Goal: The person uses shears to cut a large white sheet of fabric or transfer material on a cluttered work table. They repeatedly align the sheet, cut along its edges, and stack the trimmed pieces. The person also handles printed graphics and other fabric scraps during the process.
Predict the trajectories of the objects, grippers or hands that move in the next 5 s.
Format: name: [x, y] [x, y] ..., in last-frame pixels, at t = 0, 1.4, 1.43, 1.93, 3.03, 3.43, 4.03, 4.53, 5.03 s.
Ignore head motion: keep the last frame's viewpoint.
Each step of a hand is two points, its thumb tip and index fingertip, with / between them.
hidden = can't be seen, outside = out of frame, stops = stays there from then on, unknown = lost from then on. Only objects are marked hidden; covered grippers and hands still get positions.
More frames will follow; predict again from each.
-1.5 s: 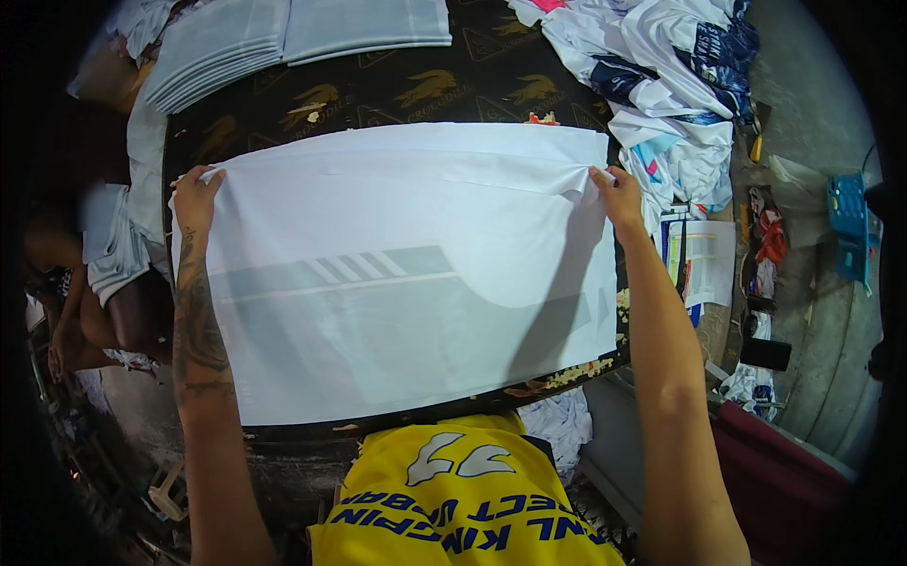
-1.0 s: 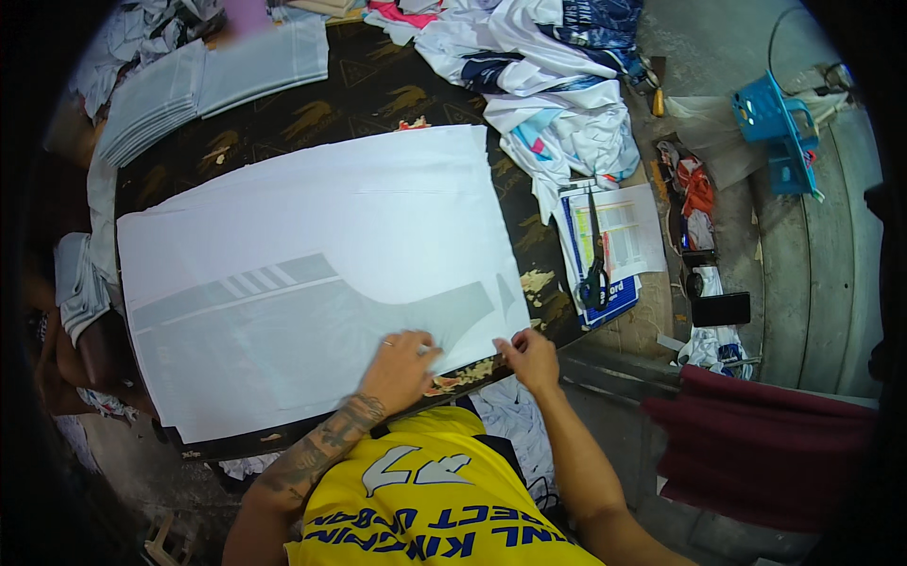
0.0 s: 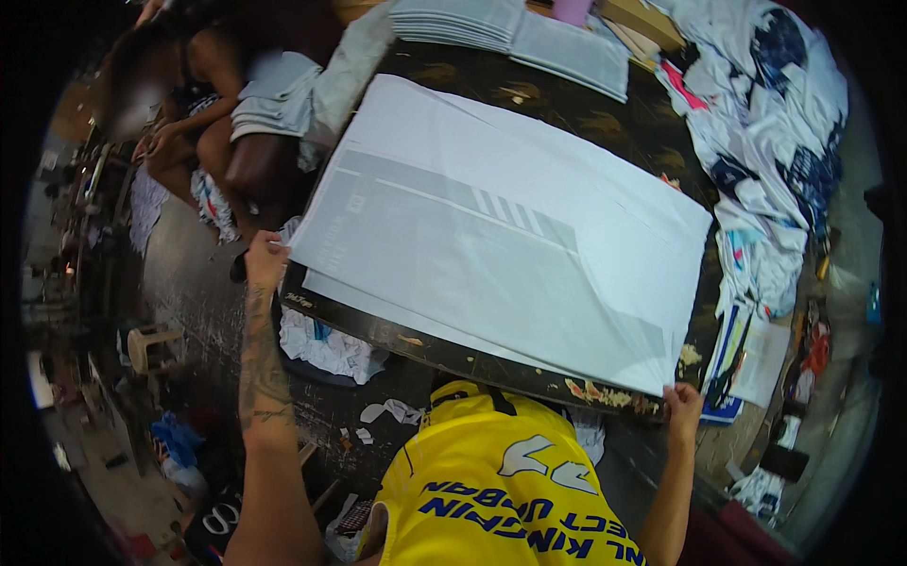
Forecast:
white fabric panel with grey striped print: [489, 241] [547, 279] [544, 280] [535, 255] [513, 241] [495, 245] [498, 249] [512, 251] [543, 257]
left hand: [286, 249]/[279, 242] [667, 254]/[670, 253] [665, 254]/[668, 253] [584, 364]/[593, 341] [463, 271]/[451, 235] [359, 186]/[356, 175] [321, 296]/[316, 307] [357, 264]/[332, 227] [592, 393]/[600, 380]
right hand: [666, 386]/[669, 388] [654, 405]/[654, 414] [654, 403]/[653, 413] [681, 339]/[683, 359] [655, 360]/[661, 358] [585, 231]/[581, 211] [562, 390]/[562, 405] [641, 391]/[645, 398] [701, 384]/[715, 382]

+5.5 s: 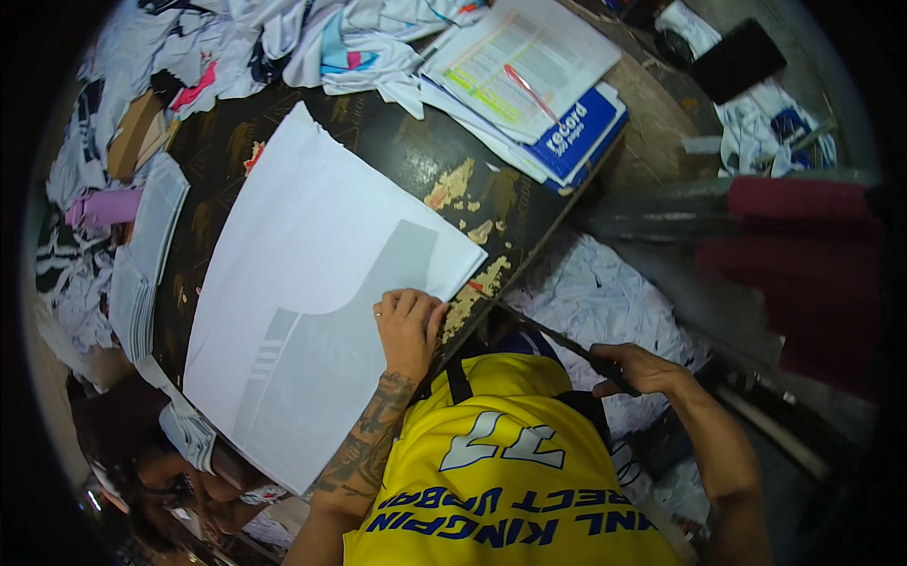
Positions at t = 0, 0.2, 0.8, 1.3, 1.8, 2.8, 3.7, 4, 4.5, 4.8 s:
large dark-handled shears: [570, 347] [506, 332] [487, 325] [462, 341] [433, 333] [489, 255] [469, 176] [432, 180] [432, 180] [415, 206]
white fabric panel with grey striped print: [319, 297] [323, 295] [323, 293] [331, 300] [326, 295] [328, 313] [327, 318] [350, 313] [356, 312] [360, 314]
left hand: [443, 306]/[435, 305] [443, 311]/[436, 305] [417, 326]/[416, 316] [411, 333]/[418, 317] [391, 331]/[416, 314] [447, 310]/[442, 287] [464, 266]/[432, 246] [485, 258]/[451, 245] stops
right hand: [592, 396]/[605, 374] [528, 393]/[541, 368] [494, 389]/[521, 380] [436, 403]/[468, 410] [390, 372]/[416, 387] [529, 307]/[551, 292] [544, 167]/[557, 143] [494, 150]/[486, 128] [496, 159]/[488, 126] [480, 182]/[474, 142]

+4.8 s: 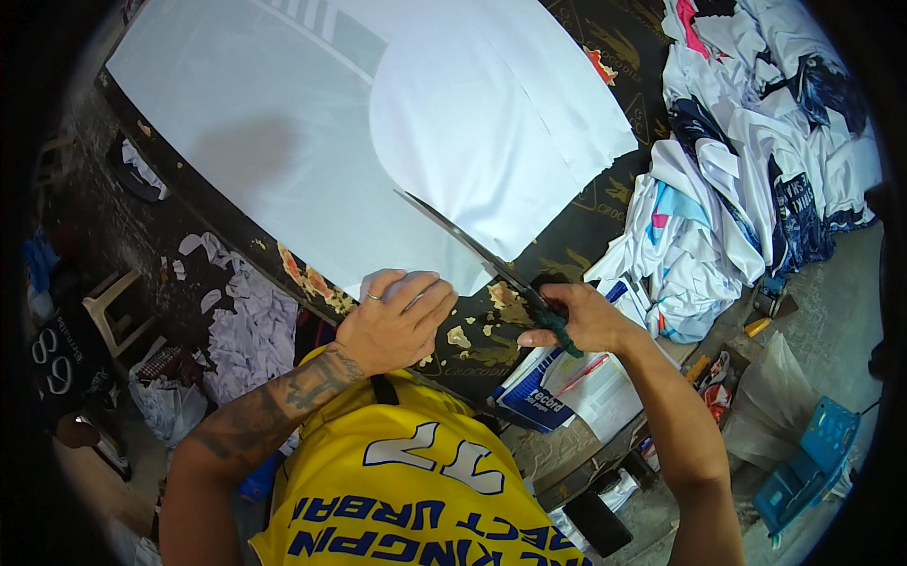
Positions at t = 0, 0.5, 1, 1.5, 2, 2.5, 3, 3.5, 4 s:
large dark-handled shears: [502, 269] [497, 270] [476, 265] [399, 248] [354, 184] [425, 206] [461, 113] [399, 54] [337, 3]
white fabric panel with grey striped print: [347, 141] [344, 145] [338, 137] [314, 105] [305, 102] [305, 92] [292, 83] [283, 81] [276, 79]
left hand: [431, 329]/[446, 297] [433, 329]/[449, 296] [431, 333]/[448, 300] [282, 294]/[294, 279] [264, 302]/[285, 291] [319, 149]/[346, 110] [332, 136]/[359, 96] [343, 150]/[366, 102] [350, 149]/[373, 105]
right hand: [518, 343]/[550, 326] [513, 341]/[537, 322] [487, 343]/[523, 329] [363, 330]/[418, 337] [279, 232]/[324, 277] [387, 256]/[424, 303] [473, 174]/[526, 174] [397, 104]/[471, 109] [323, 37]/[394, 39]

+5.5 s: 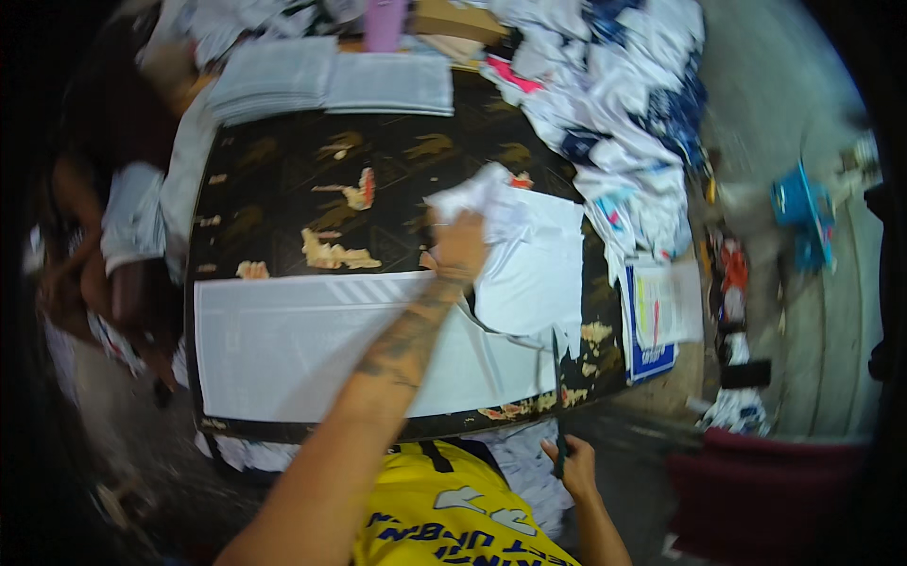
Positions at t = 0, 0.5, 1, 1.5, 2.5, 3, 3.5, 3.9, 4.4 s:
large dark-handled shears: [558, 403] [510, 439] [454, 472] [472, 424] [497, 398] [581, 400] [577, 350] [603, 404] [592, 375]
white fabric panel with grey striped print: [354, 347] [393, 340] [375, 337] [377, 347] [384, 371] [377, 352] [359, 340] [358, 308] [359, 304]
large white fabric offcut: [522, 255] [653, 510] hidden hidden hidden hidden hidden hidden hidden
small curved white neckline scrap: hidden hidden hidden hidden hidden [551, 372] [553, 369] [589, 427] hidden
left hand: [493, 240]/[483, 202] [536, 322]/[542, 299] [485, 401]/[482, 392] [478, 366]/[487, 351] [465, 360]/[475, 350] [515, 387]/[517, 370] [303, 344]/[269, 322] [250, 263]/[220, 234] [522, 380]/[524, 373]
right hand: [542, 443]/[557, 459] [483, 475]/[490, 495] [427, 503]/[423, 503] [437, 441]/[437, 453] [472, 393]/[455, 426] [555, 420]/[555, 443] [569, 379]/[578, 390] [588, 438]/[598, 439] [586, 415]/[601, 420]

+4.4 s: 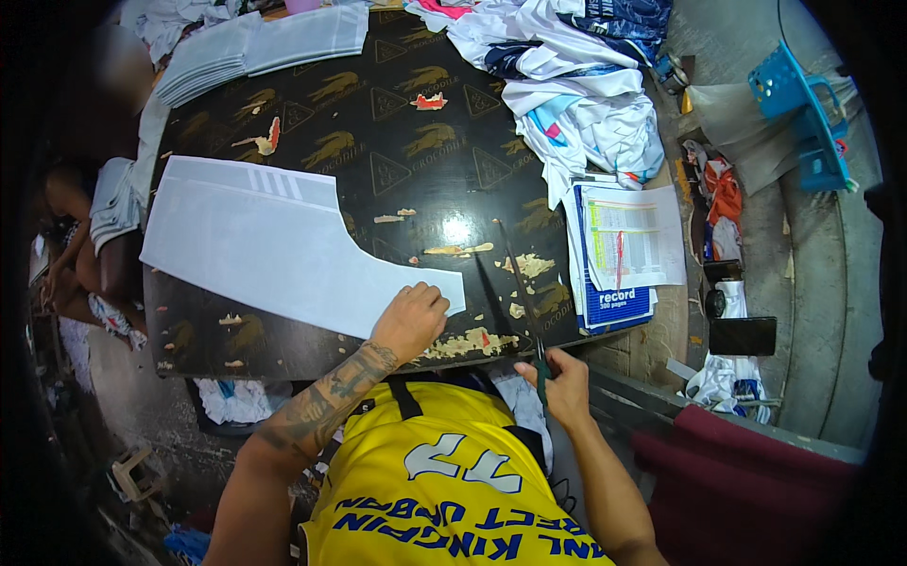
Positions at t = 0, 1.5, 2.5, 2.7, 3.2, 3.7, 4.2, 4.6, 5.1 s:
large dark-handled shears: [529, 318] [470, 359] [437, 335] [429, 324] [529, 302] [488, 299] [511, 317] [420, 320] [390, 297]
white fabric panel with grey striped print: [291, 248] [290, 267] [306, 280] [307, 277] [304, 268] [310, 274] [288, 259] [279, 248] [282, 250]
left hand: [441, 320]/[442, 311] [408, 355]/[408, 341] [410, 362]/[411, 347] [408, 363]/[410, 348] [446, 341]/[434, 300] [444, 348]/[440, 306] [283, 298]/[268, 285] [348, 296]/[345, 288] [369, 298]/[369, 289]
right hand: [518, 367]/[543, 376] [486, 412]/[514, 404] [451, 395]/[484, 394] [438, 383]/[477, 384] [564, 344]/[588, 337] [514, 336]/[528, 323] [533, 362]/[546, 353] [441, 374]/[466, 368] [400, 354]/[428, 358]

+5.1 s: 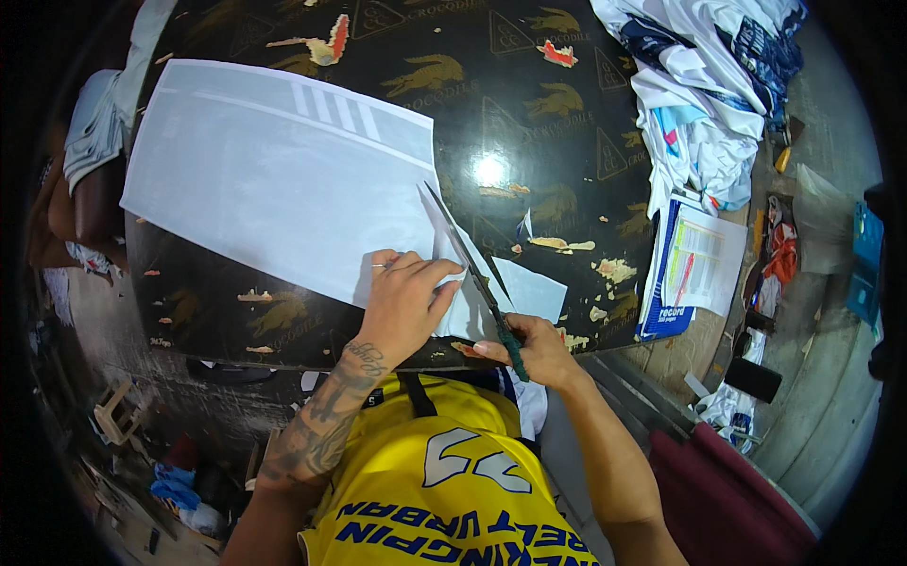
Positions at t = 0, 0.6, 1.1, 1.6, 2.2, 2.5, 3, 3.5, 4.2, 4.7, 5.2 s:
large dark-handled shears: [483, 290] [457, 288] [439, 257] [429, 230] [628, 301] [656, 285] [676, 263] [680, 271] stops
white fabric panel with grey striped print: [319, 191] [310, 197] [298, 200] [295, 202] [314, 189] [314, 189] [314, 189] [297, 179] [308, 163] [308, 163] [336, 178]
small angular white fabric piece: [531, 293] [531, 293] [531, 293] [531, 293] [531, 293] [531, 293] [531, 293] [522, 290] [469, 319] [292, 210] [281, 196]
thin white fabric trimming: hidden hidden [444, 216] [444, 216] [529, 191] hidden hidden hidden hidden hidden hidden
left hand: [454, 285]/[454, 273] [406, 284]/[413, 268] [400, 294]/[413, 273] [399, 297]/[409, 276] [509, 194]/[505, 145] [568, 390]/[571, 364] [604, 305]/[617, 265] [344, 252]/[312, 246] [483, 346]/[478, 257] [288, 235]/[287, 231] [473, 326]/[466, 309]
right hand: [475, 348]/[498, 349] [434, 355]/[464, 364] [408, 320]/[439, 337] [396, 296]/[427, 317] [593, 340]/[599, 358] [631, 319]/[636, 328] [656, 294]/[668, 292] [516, 263]/[517, 245] [481, 291]/[488, 286] [287, 159]/[290, 122] [543, 274]/[550, 263]

